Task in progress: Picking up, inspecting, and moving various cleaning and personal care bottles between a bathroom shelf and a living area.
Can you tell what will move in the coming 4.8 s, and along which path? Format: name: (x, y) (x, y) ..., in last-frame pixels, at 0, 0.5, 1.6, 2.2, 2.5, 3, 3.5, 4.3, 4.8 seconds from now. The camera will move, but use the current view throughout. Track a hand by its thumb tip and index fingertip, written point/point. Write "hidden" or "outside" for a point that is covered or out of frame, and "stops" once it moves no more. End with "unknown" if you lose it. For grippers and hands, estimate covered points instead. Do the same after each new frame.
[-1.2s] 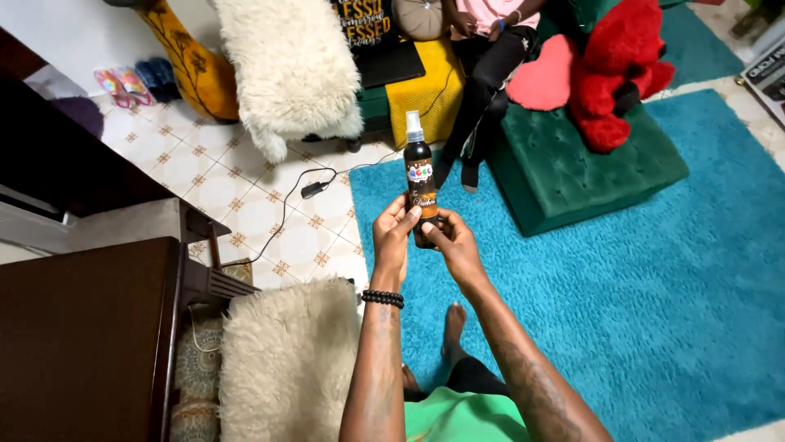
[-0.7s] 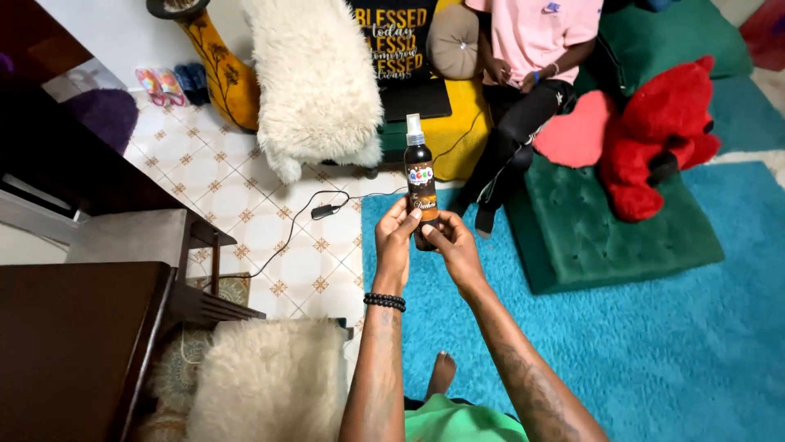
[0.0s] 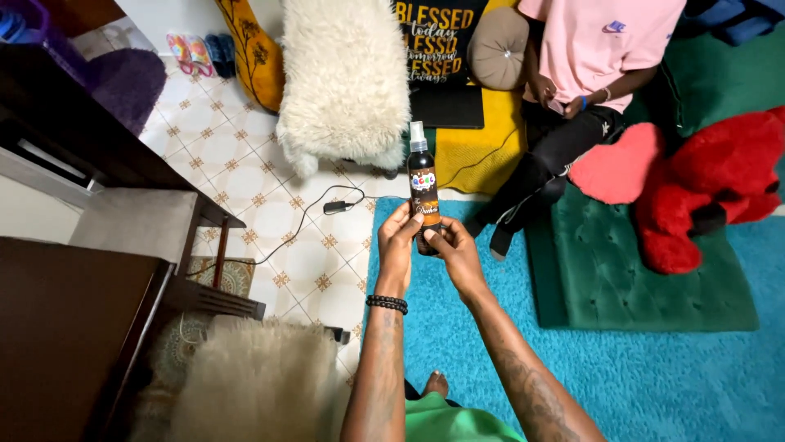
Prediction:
dark spray bottle with colorful label: (423, 192) (384, 101) (292, 36) (256, 20) (233, 14) outside outside outside outside
left hand: (420, 214)/(423, 199) (377, 122)/(382, 108) (292, 50)/(293, 43) (262, 33)/(259, 30) (238, 27)/(235, 24) outside outside outside outside
right hand: (429, 232)/(430, 220) (390, 144)/(391, 134) (308, 67)/(308, 65) (278, 47)/(276, 46) (253, 38)/(252, 37) (185, 12)/(185, 13) (137, 9)/(138, 10) outside outside

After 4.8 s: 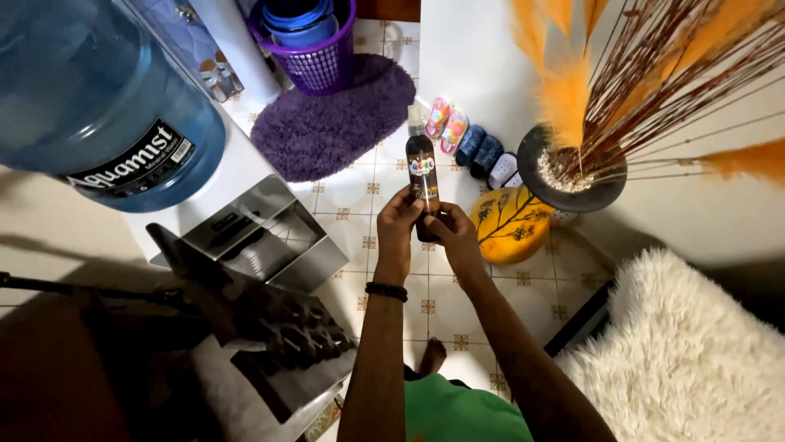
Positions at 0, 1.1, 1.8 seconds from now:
dark spray bottle with colorful label: (423, 177) (400, 44) outside
left hand: (419, 200)/(418, 184) (393, 65)/(396, 53) (370, 18)/(372, 10)
right hand: (429, 217)/(430, 206) (402, 85)/(406, 79) (380, 31)/(383, 30)

